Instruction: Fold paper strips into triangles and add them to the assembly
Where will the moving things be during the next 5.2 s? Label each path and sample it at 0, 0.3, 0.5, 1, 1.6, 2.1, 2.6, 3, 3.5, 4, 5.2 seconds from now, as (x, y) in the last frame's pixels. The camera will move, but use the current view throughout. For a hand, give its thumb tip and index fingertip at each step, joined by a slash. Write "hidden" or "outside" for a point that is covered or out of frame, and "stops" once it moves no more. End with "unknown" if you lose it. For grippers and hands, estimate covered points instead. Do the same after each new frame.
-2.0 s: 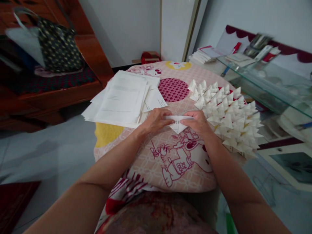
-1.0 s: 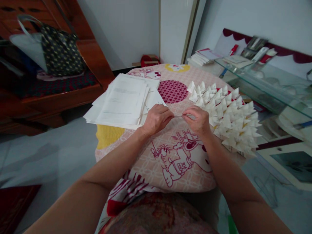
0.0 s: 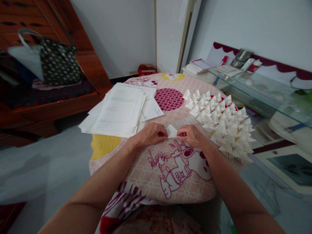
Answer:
left hand: (165, 138)/(167, 140) (165, 135)/(165, 138) (165, 132)/(163, 136) (164, 133)/(162, 134) (164, 133)/(162, 134) (164, 132)/(162, 133) (165, 133)/(170, 134) (166, 136)/(174, 138) (165, 135)/(174, 138) (165, 135)/(173, 138) (163, 133)/(167, 129)
right hand: (180, 138)/(178, 139) (178, 135)/(178, 138) (178, 134)/(177, 137) (177, 133)/(177, 135) (177, 133)/(177, 135) (177, 133)/(177, 134) (176, 132)/(177, 133) (182, 127)/(180, 128) (175, 136)/(175, 133) (187, 136)/(184, 133) (174, 133)/(174, 132)

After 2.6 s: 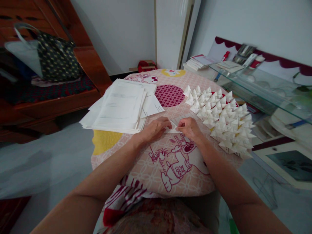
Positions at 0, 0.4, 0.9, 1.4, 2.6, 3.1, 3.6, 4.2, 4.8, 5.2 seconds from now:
folded white paper piece: (174, 128) (176, 128) (173, 126) (175, 128) (170, 125) (168, 125) (167, 128) (167, 129) stops
left hand: (165, 129)/(170, 130) (167, 132)/(174, 134) (165, 131)/(174, 134) (165, 131)/(173, 134) (164, 130)/(167, 125) (154, 130)/(161, 122) (165, 127)/(164, 126) (162, 127)/(161, 121) (164, 130)/(163, 127) (163, 130)/(163, 125)
right hand: (177, 129)/(177, 129) (182, 124)/(181, 125) (175, 132)/(175, 129) (187, 132)/(184, 129) (174, 129)/(174, 128) (175, 127)/(177, 126) (172, 131)/(177, 134) (174, 129)/(179, 136) (171, 130)/(173, 134) (172, 130)/(175, 135)

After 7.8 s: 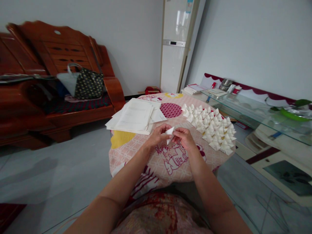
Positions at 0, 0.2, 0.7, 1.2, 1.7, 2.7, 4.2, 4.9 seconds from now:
left hand: (173, 137)/(171, 131) (173, 135)/(171, 130) (171, 132)/(169, 133) (171, 132)/(170, 134) (169, 131)/(170, 130) (168, 128)/(169, 133) (168, 130)/(168, 132) (170, 133)/(170, 132)
right hand: (173, 133)/(173, 135) (173, 131)/(173, 134) (172, 131)/(174, 135) (172, 132)/(173, 135) (172, 132)/(172, 136) (178, 127)/(181, 133) (180, 128)/(179, 123) (173, 132)/(172, 134)

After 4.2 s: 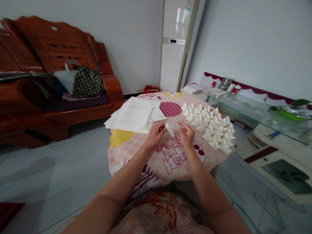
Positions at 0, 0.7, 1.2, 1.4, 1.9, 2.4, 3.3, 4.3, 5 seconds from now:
folded white paper piece: (173, 129) (170, 135) (170, 135) (170, 136) (170, 137) (171, 136) (168, 137) (169, 137) (169, 141)
left hand: (167, 129)/(167, 131) (169, 132)/(170, 131) (172, 134)/(170, 131) (172, 134)/(169, 132) (170, 133)/(168, 135) (168, 133)/(169, 132) (171, 129)/(167, 133) (165, 134)/(168, 132) (166, 138)/(166, 134)
right hand: (180, 127)/(178, 122) (173, 132)/(172, 133) (173, 131)/(173, 132) (172, 131)/(171, 134) (172, 131)/(171, 134) (173, 132)/(173, 134) (172, 131)/(173, 137) (173, 135)/(172, 137) (172, 139)/(172, 138)

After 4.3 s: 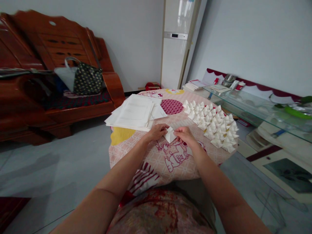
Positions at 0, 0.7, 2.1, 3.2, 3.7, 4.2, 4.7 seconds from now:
left hand: (166, 132)/(169, 130) (167, 136)/(168, 132) (168, 140)/(173, 137) (168, 140)/(171, 133) (164, 137)/(170, 132) (162, 134)/(169, 131) (168, 136)/(169, 132)
right hand: (174, 133)/(174, 135) (174, 137)/(174, 136) (177, 136)/(178, 134) (173, 137)/(169, 140) (173, 138)/(169, 141) (174, 139)/(169, 141) (175, 137)/(170, 138)

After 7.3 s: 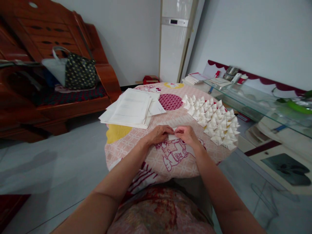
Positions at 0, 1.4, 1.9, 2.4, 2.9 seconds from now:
left hand: (165, 135)/(175, 136) (170, 133)/(171, 133) (171, 129)/(169, 133) stops
right hand: (176, 134)/(175, 134) (178, 134)/(178, 138) (178, 132)/(182, 135) stops

